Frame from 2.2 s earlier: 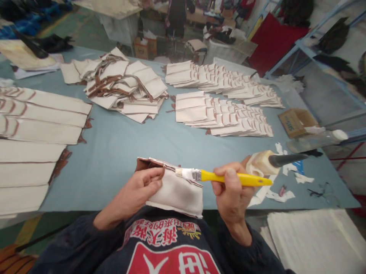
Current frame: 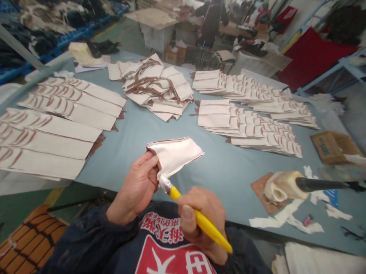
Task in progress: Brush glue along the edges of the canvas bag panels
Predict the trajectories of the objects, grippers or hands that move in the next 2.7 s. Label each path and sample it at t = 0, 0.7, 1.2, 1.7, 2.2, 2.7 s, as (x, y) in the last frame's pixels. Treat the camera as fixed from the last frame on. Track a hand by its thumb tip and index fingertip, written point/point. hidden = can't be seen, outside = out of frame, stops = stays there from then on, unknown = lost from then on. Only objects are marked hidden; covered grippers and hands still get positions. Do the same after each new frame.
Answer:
yellow-handled glue brush: (193, 213) (212, 215) (223, 164) (228, 163) (276, 194) (254, 181)
cream canvas bag panel with brown trim: (173, 156) (190, 159) (199, 164) (203, 175) (210, 187) (211, 199)
left hand: (165, 157)/(168, 151) (175, 159)/(180, 157) (190, 153)/(199, 149) (202, 176)/(204, 177) (210, 178)/(207, 185) (204, 187)/(210, 183)
right hand: (189, 208)/(180, 211) (210, 220)/(198, 218) (221, 168)/(218, 162) (230, 162)/(224, 157) (262, 186)/(239, 190) (252, 180)/(237, 181)

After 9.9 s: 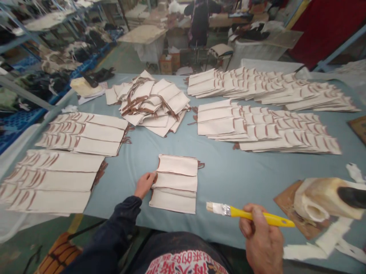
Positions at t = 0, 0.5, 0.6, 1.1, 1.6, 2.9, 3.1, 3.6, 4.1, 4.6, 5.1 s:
yellow-handled glue brush: (249, 215) (258, 222) (257, 220) (258, 216) (249, 256) (240, 248) (240, 251) outside outside outside outside
cream canvas bag panel with brown trim: (176, 183) (176, 183) (176, 184) (190, 198) (187, 194) (187, 196) (189, 198) (190, 206) (184, 213) (185, 210) (191, 210)
left hand: (157, 173)/(155, 174) (167, 156)/(164, 155) (170, 157)/(169, 157) (179, 202)/(189, 203) (184, 220)/(197, 224) (181, 216)/(192, 222) (183, 219)/(196, 223) (183, 226)/(202, 232) (179, 236)/(191, 247) (179, 233)/(186, 244) (180, 229)/(185, 245)
right hand: (254, 206)/(244, 212) (267, 215)/(252, 218) (266, 212)/(252, 216) (274, 204)/(254, 210) (253, 247)/(232, 244) (241, 243)/(225, 244) (240, 244)/(226, 245) outside outside outside outside

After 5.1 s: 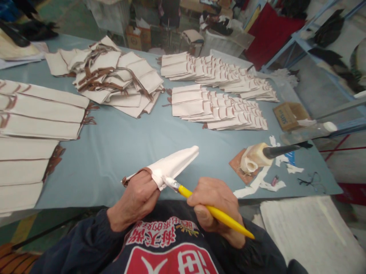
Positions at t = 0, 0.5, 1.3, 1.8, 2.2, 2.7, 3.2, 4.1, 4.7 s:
yellow-handled glue brush: (201, 204) (202, 213) (198, 221) (196, 215) (223, 185) (213, 179) (206, 178) (195, 214) (207, 171)
cream canvas bag panel with brown trim: (166, 167) (164, 171) (164, 169) (168, 167) (178, 181) (175, 180) (174, 181) (169, 187) (174, 182)
left hand: (157, 183)/(162, 194) (153, 187)/(158, 200) (156, 184)/(163, 194) (163, 183)/(164, 191) (175, 180)/(179, 175) (171, 175)/(177, 175) (174, 176)/(180, 174) (172, 182)/(177, 180) (171, 178)/(178, 175)
right hand: (191, 215)/(184, 215) (195, 208)/(184, 212) (192, 216)/(180, 217) (193, 214)/(181, 214) (224, 182)/(208, 186) (209, 172)/(200, 176) (200, 178)/(192, 183) (182, 226)/(184, 211) (204, 176)/(195, 175)

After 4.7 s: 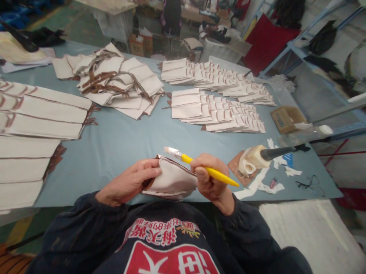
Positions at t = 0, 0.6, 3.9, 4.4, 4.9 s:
yellow-handled glue brush: (201, 166) (202, 166) (258, 182) (281, 183) (267, 188)
cream canvas bag panel with brown trim: (170, 178) (160, 169) hidden hidden hidden
left hand: (167, 174)/(175, 172) (150, 160)/(151, 161) unknown
right hand: (198, 170)/(190, 170) (207, 160)/(200, 166) (254, 178)/(252, 175) (276, 175)/(267, 175) (268, 179)/(265, 186)

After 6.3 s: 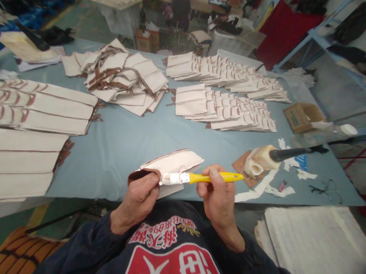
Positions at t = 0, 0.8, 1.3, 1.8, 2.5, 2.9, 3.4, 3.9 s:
yellow-handled glue brush: (201, 178) (213, 168) (205, 161) (203, 171) (210, 146) (213, 152) (191, 178) (192, 178)
cream canvas bag panel with brown trim: (167, 172) (172, 175) (176, 178) (173, 173) (177, 180) (170, 174) (159, 175) (157, 170)
right hand: (214, 168)/(204, 177) (224, 157)/(216, 166) (212, 159)/(201, 162) (203, 169)/(197, 170) (207, 144)/(202, 142) (212, 148)/(205, 149) (204, 168)/(193, 177) (202, 169)/(192, 178)

